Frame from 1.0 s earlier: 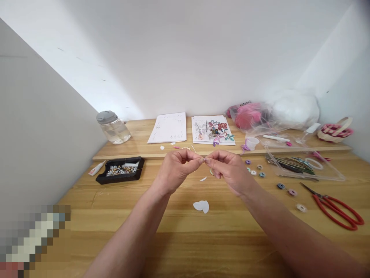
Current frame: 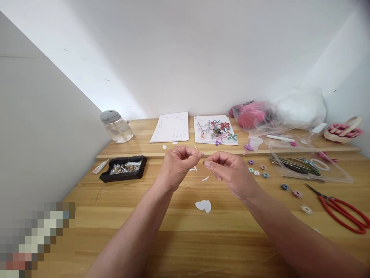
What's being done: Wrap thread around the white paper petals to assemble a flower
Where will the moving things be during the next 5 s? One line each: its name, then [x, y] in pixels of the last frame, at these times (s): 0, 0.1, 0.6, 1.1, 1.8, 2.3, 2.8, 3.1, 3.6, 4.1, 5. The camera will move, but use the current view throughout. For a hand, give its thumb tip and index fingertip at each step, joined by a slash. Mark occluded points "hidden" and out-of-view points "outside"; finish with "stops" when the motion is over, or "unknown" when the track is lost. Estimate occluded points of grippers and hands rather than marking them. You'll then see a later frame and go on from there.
thread-wrapped white paper petal piece: [202, 157] [203, 158] [210, 162] [210, 162] [204, 157] [210, 162] [208, 158] [203, 157] [204, 157] [204, 154] [206, 155]
left hand: [203, 154]/[199, 158] [203, 153]/[198, 157] [210, 165]/[206, 167] [213, 165]/[207, 168] [203, 155]/[200, 159] [210, 164]/[206, 168] [208, 158]/[206, 161] [204, 152]/[200, 156] [204, 151]/[203, 156] [203, 150]/[201, 156] [210, 155]/[208, 160]
right hand: [204, 162]/[207, 167] [205, 162]/[207, 167] [211, 157]/[212, 159] [210, 157]/[212, 160] [208, 161]/[208, 164] [211, 158]/[211, 160] [208, 156]/[211, 160] [203, 162]/[208, 168] [201, 162]/[208, 169] [209, 160]/[211, 143] [207, 155]/[209, 157]

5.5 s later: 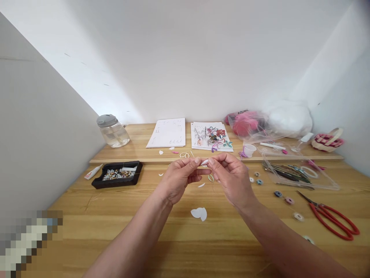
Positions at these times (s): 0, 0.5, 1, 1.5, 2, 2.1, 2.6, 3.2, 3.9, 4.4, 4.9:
thread-wrapped white paper petal piece: [205, 162] [204, 163] [202, 164] [202, 165] [205, 166] [205, 165] [202, 166] [202, 166] [205, 165] [197, 170] [197, 173]
left hand: [203, 159]/[206, 163] [202, 159]/[206, 163] [202, 158]/[204, 164] [199, 155]/[202, 165] [208, 163]/[203, 167] [208, 163]/[203, 167] [205, 162]/[201, 167] [205, 162]/[201, 167] [206, 164]/[201, 165] [187, 159]/[189, 161] [190, 165]/[191, 164]
right hand: [208, 159]/[210, 163] [208, 160]/[210, 165] [206, 160]/[209, 165] [205, 162]/[208, 168] [206, 160]/[209, 166] [206, 161]/[208, 166] [204, 162]/[206, 166] [203, 162]/[205, 165] [205, 161]/[207, 166] [202, 165]/[204, 170] [201, 169]/[202, 173]

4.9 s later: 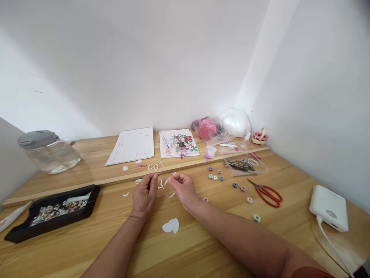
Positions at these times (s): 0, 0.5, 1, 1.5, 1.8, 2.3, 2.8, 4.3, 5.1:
thread-wrapped white paper petal piece: [165, 183] [165, 184] [165, 184] [164, 184] [164, 185] [165, 184] [165, 184] [168, 174] [168, 174]
left hand: [156, 177]/[159, 175] [159, 178]/[160, 176] [160, 178]/[161, 176] [160, 177]/[161, 176] [160, 177]/[161, 176] [158, 176]/[158, 175] [158, 174]/[159, 169] [161, 169]/[167, 168] [161, 170]/[161, 160]
right hand: [168, 178]/[171, 182] [168, 180]/[170, 183] [167, 181]/[170, 184] [167, 182]/[170, 184] [167, 181]/[170, 183] [167, 180]/[170, 183] [168, 180]/[171, 183] [171, 168]/[176, 172] [172, 168]/[177, 174]

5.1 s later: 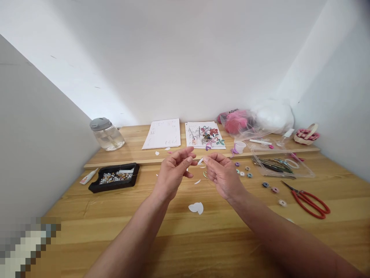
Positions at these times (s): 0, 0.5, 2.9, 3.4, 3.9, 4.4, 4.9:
thread-wrapped white paper petal piece: [200, 162] [200, 162] hidden [188, 174] stops
left hand: [194, 157]/[193, 149] [193, 154]/[197, 153] [287, 230]/[236, 198] [306, 239]/[265, 215] outside outside outside

